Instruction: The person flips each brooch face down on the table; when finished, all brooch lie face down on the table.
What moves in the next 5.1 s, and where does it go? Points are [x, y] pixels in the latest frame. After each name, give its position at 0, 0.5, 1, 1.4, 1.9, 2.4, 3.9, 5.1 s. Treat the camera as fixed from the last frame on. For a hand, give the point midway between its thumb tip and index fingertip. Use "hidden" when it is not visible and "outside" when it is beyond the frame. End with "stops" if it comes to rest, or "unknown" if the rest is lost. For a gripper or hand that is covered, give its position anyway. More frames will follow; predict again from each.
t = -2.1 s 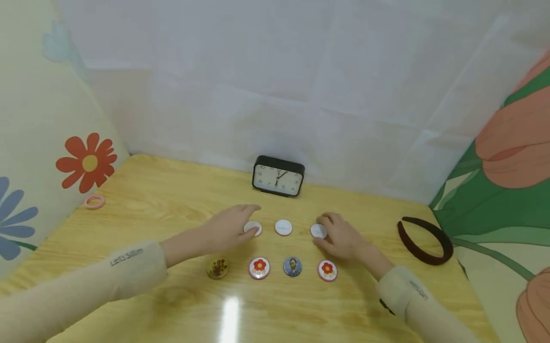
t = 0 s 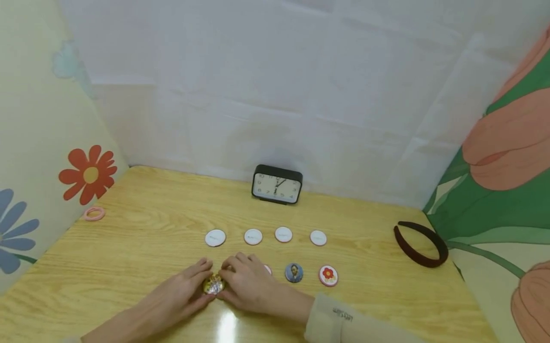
yellow sunflower brooch: [214, 284] [216, 274] [217, 237] [216, 231] [215, 234] [222, 231] [219, 255] [215, 279]
left hand: [198, 280] [199, 269] [198, 239] [197, 233] [199, 233] [205, 232] [204, 256] [199, 280]
right hand: [202, 281] [200, 271] [202, 235] [200, 229] [202, 230] [211, 232] [205, 252] [201, 275]

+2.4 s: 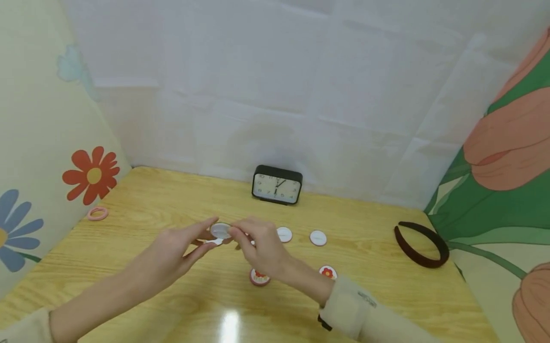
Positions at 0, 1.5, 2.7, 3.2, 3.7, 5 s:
yellow sunflower brooch: [221, 231] [218, 255] [215, 278] stops
left hand: [204, 231] [203, 255] [199, 279] [211, 271] [240, 267] [240, 275]
right hand: [210, 232] [205, 251] [201, 274] [218, 265] [248, 270] [243, 273]

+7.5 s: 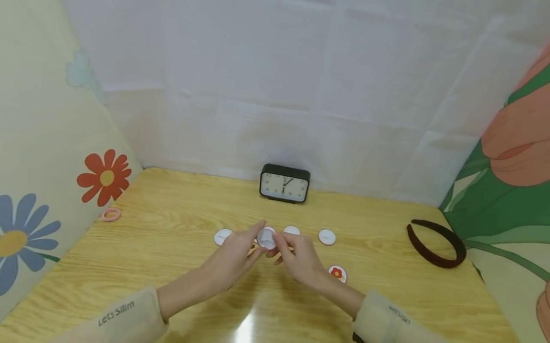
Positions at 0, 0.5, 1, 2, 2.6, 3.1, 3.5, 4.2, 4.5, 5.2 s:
red flower brooch: [267, 238] [267, 245] [261, 253] [261, 271] stops
blue portrait brooch: hidden [300, 273] [300, 273] [300, 273] [300, 273] [300, 273] [300, 273] [297, 274] [297, 276] [298, 245]
left hand: [249, 234] [253, 248] [245, 252] [243, 271] [241, 269] [264, 265] [271, 275] [273, 275] [275, 277] [282, 248]
right hand: [252, 238] [255, 240] [247, 252] [244, 267] [245, 267] [262, 259] [278, 275] [280, 273] [277, 275] [280, 243]

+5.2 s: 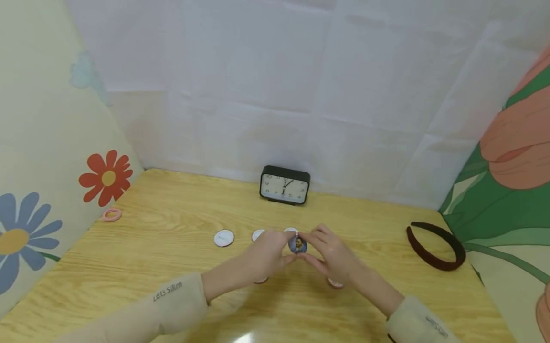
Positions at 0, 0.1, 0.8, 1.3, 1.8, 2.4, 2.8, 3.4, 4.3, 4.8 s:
blue portrait brooch: [297, 245] [297, 241] [299, 228] [300, 219] [304, 221] [304, 224] [300, 232] [299, 240] [295, 267] [293, 271]
left hand: [282, 248] [282, 245] [283, 233] [286, 225] [289, 223] [286, 228] [285, 232] [284, 242] [272, 270] [269, 275]
right hand: [279, 244] [279, 242] [283, 229] [285, 218] [289, 219] [291, 227] [288, 231] [283, 238] [277, 262] [273, 267]

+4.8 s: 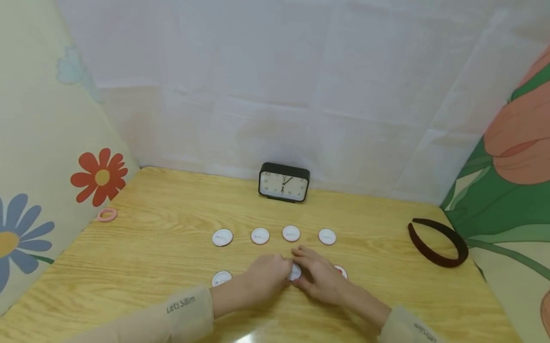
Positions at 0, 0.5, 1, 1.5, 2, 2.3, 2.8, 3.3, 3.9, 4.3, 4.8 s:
red flower brooch: [341, 272] [341, 272] [341, 272] [341, 275] [338, 269] [340, 255] [337, 240] [341, 224] [345, 214] [349, 210] [348, 207]
left hand: [269, 275] [279, 266] [303, 268] [306, 276] [308, 271] [314, 257] [314, 241] [318, 227] [321, 217] [325, 211] [321, 215]
right hand: [273, 267] [280, 261] [303, 260] [314, 274] [312, 266] [315, 254] [317, 240] [319, 225] [325, 214] [328, 209] [326, 206]

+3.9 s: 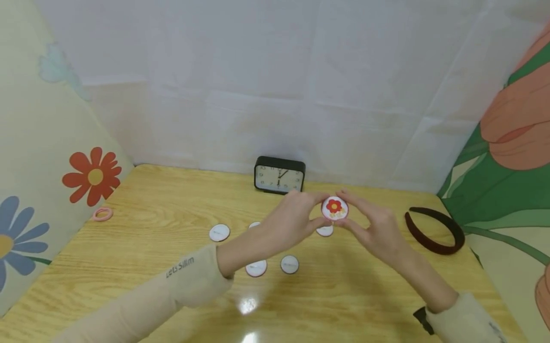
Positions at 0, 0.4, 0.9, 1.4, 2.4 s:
red flower brooch: [334, 208] [337, 202] [335, 200] [336, 210] [330, 234]
left hand: [316, 210] [319, 204] [315, 208] [315, 210] [310, 235]
right hand: [319, 207] [322, 202] [320, 199] [322, 207] [310, 232]

